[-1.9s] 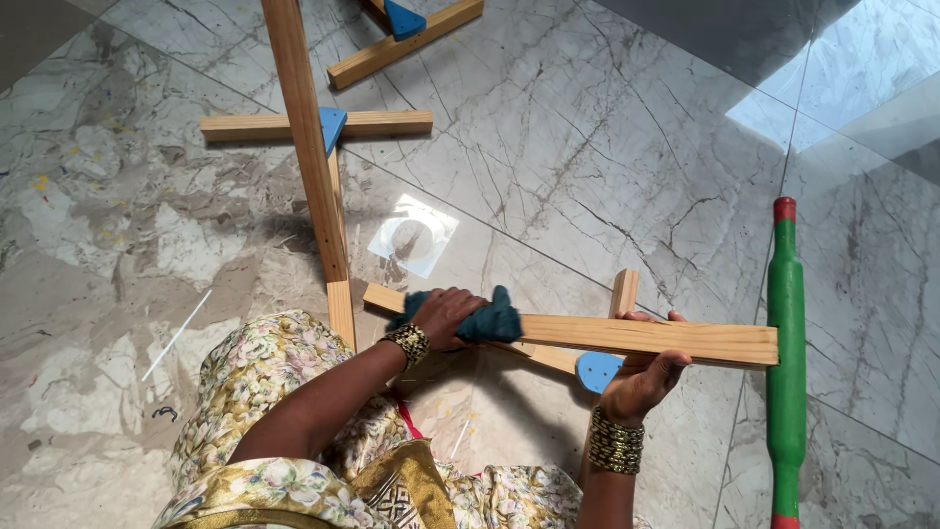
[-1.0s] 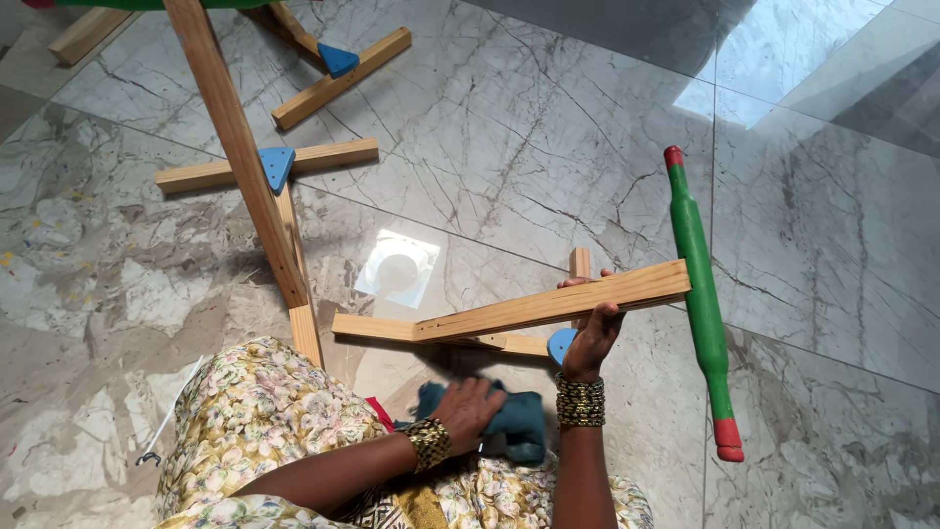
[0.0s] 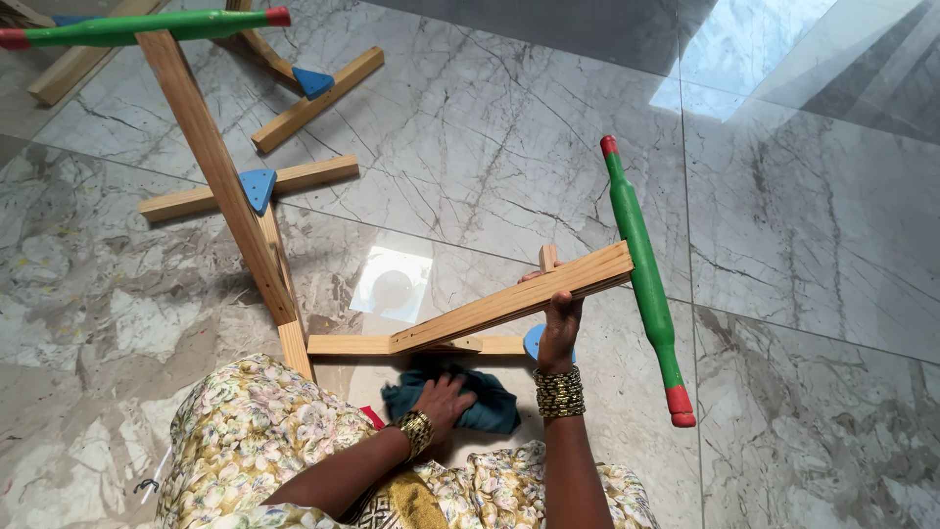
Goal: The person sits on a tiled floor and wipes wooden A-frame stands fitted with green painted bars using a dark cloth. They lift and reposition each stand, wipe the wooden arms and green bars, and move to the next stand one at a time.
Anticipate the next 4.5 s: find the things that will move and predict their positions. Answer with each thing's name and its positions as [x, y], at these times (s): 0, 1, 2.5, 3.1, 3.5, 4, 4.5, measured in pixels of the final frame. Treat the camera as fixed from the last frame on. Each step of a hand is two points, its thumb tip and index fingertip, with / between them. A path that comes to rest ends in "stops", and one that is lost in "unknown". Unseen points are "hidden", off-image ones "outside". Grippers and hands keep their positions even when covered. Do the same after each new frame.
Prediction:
dark teal cloth: [463, 400] [587, 360] [637, 409] [641, 211] [546, 287] [487, 385] [615, 341]
wooden stand with green bar and rounded blue plate: [514, 301] [522, 305] [518, 309] [503, 309] [514, 325] [503, 323] [636, 265]
left hand: [454, 422]/[472, 395] [428, 367]/[415, 332] [435, 365]/[429, 321] [428, 351]/[428, 319] [423, 350]/[415, 322] [398, 334]/[373, 312] [363, 324]/[310, 302]
right hand: [566, 296]/[555, 267] [584, 340]/[617, 325] [634, 416]/[678, 355] [633, 181]/[668, 129] [522, 303]/[503, 275] [508, 406]/[513, 333] [616, 340]/[630, 285]

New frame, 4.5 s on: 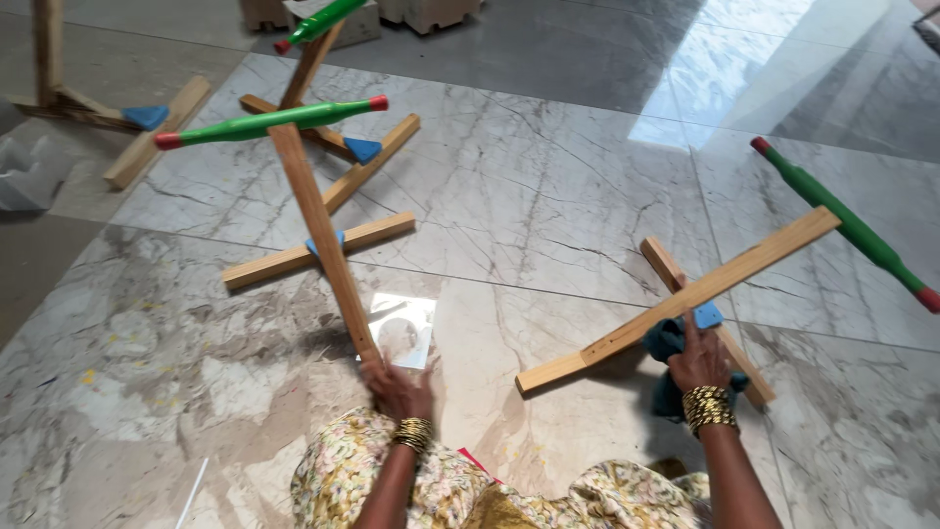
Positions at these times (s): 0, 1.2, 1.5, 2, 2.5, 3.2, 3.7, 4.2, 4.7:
dark teal cloth: [676, 364] [587, 436] [586, 435] [572, 278] [476, 325] [536, 404] [593, 429] [574, 424] [570, 408]
wooden stand with green bar and rounded blue plate: [702, 291] [712, 302] [712, 302] [712, 302] [712, 302] [716, 302] [749, 318] [753, 325] [753, 325]
wooden stand with green bar and triangular blue plate: [327, 247] [530, 264] [515, 270] [506, 284] [543, 243] [538, 247] [528, 261] [510, 292] [532, 319]
left hand: [432, 370]/[383, 353] [443, 391]/[455, 341] [423, 392]/[435, 340] [398, 357]/[382, 364] [367, 339]/[386, 349] [445, 382]/[432, 331] [437, 375]/[432, 340] [496, 309]/[469, 273] [570, 274]/[552, 284]
right hand: [675, 363]/[683, 311] [598, 449]/[588, 402] [596, 452]/[583, 404] [587, 297]/[585, 246] [481, 360]/[453, 319] [546, 422]/[521, 393] [606, 434]/[586, 403] [575, 425]/[561, 397] [582, 424]/[586, 392]

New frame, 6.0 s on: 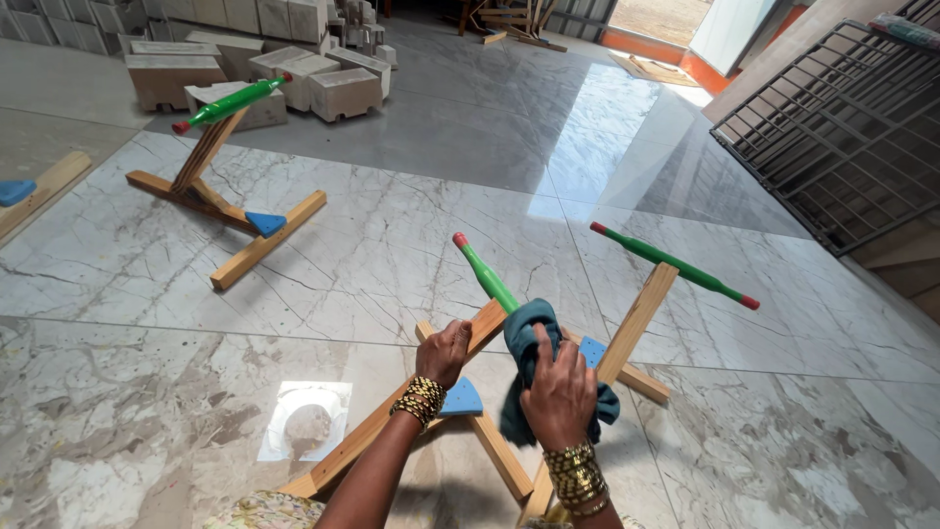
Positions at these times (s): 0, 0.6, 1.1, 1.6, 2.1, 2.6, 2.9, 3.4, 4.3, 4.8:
dark teal cloth: [538, 353] [442, 362] [378, 506] [795, 460] [401, 490] [528, 351] [576, 372] [492, 337] [453, 295] [483, 320]
left hand: [468, 327]/[464, 340] [392, 318]/[439, 332] [338, 429]/[348, 438] [455, 334]/[455, 348] [464, 323]/[451, 359] [470, 321]/[461, 354] [469, 320]/[463, 351] [473, 329]/[464, 350] [474, 327]/[470, 319] [469, 319]/[467, 346]
right hand: [544, 377]/[541, 321] [433, 400]/[414, 358] [416, 522]/[392, 499] [800, 515]/[825, 501] [441, 482]/[420, 439] [534, 416]/[539, 395] [598, 415]/[611, 402] [528, 369]/[514, 344] [491, 336]/[479, 305] [650, 441]/[669, 435]

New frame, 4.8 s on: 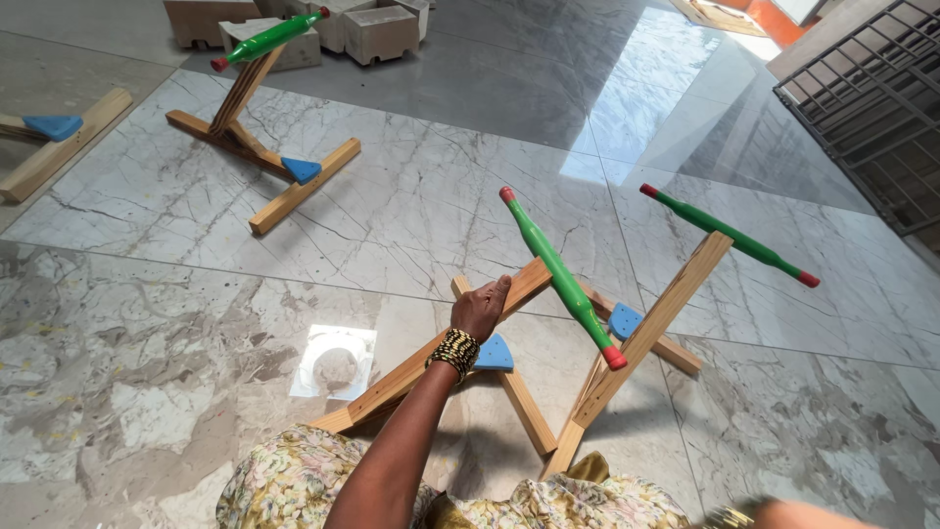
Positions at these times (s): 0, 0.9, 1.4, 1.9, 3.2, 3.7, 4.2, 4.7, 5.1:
dark teal cloth: [522, 279] [586, 337] [575, 345] [570, 342] [566, 351] [571, 347] [579, 374] [556, 357] [590, 347]
left hand: [505, 278]/[500, 304] [585, 315]/[582, 305] [557, 252]/[534, 259] [577, 290]/[549, 288] [494, 182]/[493, 196] [571, 290]/[563, 281] [528, 231]/[529, 233] stops
right hand: [688, 412]/[709, 408] [569, 359]/[611, 321] [570, 358]/[596, 310] [564, 359]/[592, 313] [559, 363]/[588, 329] [557, 355]/[591, 323] [582, 354]/[605, 325] [547, 325]/[555, 263] [569, 343]/[565, 283]

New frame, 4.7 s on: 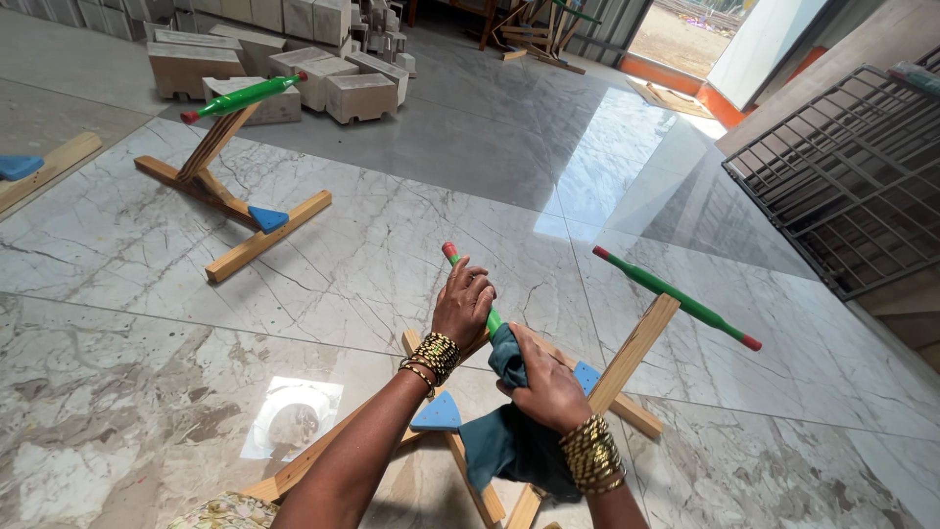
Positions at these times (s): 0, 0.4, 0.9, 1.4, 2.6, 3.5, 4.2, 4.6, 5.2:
dark teal cloth: [511, 419] [545, 409] [519, 414] [520, 412] [470, 451] [370, 503] [472, 504] outside [413, 490]
wooden stand with green bar and triangular blue plate: [411, 382] [412, 384] [411, 385] [414, 381] [415, 406] [413, 412] [416, 406] [417, 407] [421, 413]
left hand: [488, 291]/[490, 294] [487, 292]/[490, 293] [515, 324]/[502, 329] [470, 276]/[458, 246] [333, 428]/[344, 438] stops
right hand: [503, 385]/[512, 322] [524, 404]/[520, 342] [514, 399]/[529, 346] [530, 413]/[528, 341] [478, 417]/[492, 407] [368, 525]/[350, 480] [466, 503]/[462, 456] [491, 527]/[482, 477] [400, 501]/[391, 462]

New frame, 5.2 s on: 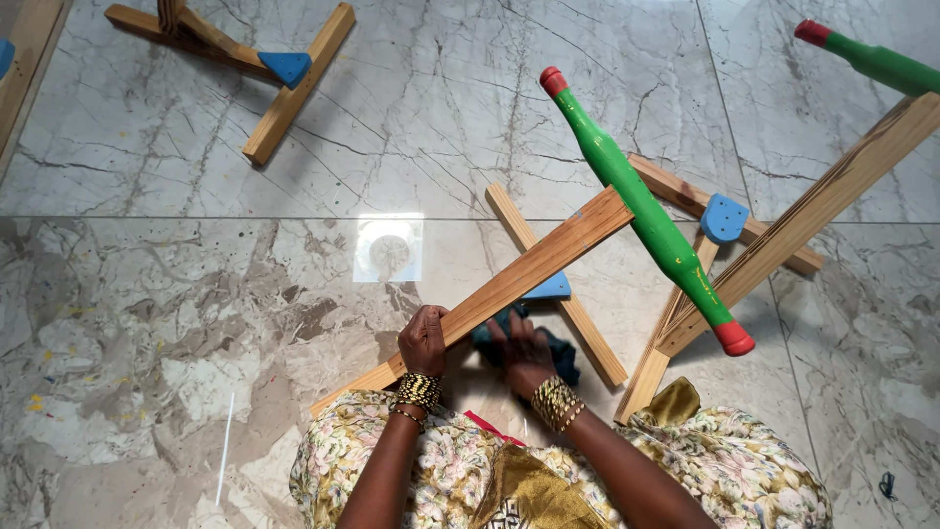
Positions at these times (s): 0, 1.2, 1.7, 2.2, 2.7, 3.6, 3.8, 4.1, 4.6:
dark teal cloth: [521, 342] [523, 258] [627, 334] [874, 121] [670, 313] [549, 401] [645, 321] [685, 268] [708, 258]
wooden stand with green bar and rounded blue plate: [778, 238] [778, 238] [778, 238] [778, 238] [769, 235] [782, 239] [808, 232] stops
wooden stand with green bar and triangular blue plate: [521, 276] [523, 274] [510, 243] [515, 251] [512, 249] [495, 249] stops
left hand: [431, 307]/[443, 313] [436, 305]/[448, 309] [452, 270]/[457, 269] [565, 185]/[552, 214] [563, 188]/[552, 212] [531, 207]/[519, 222] [524, 216]/[511, 232] [525, 221]/[512, 239] [524, 222]/[510, 241]
right hand: [510, 352]/[494, 319] [508, 265]/[501, 241] [645, 322]/[640, 283] [808, 149]/[929, 115] [641, 320]/[700, 327] [569, 415]/[578, 369] [660, 333]/[726, 301] [656, 318]/[705, 301] [696, 298]/[758, 290]

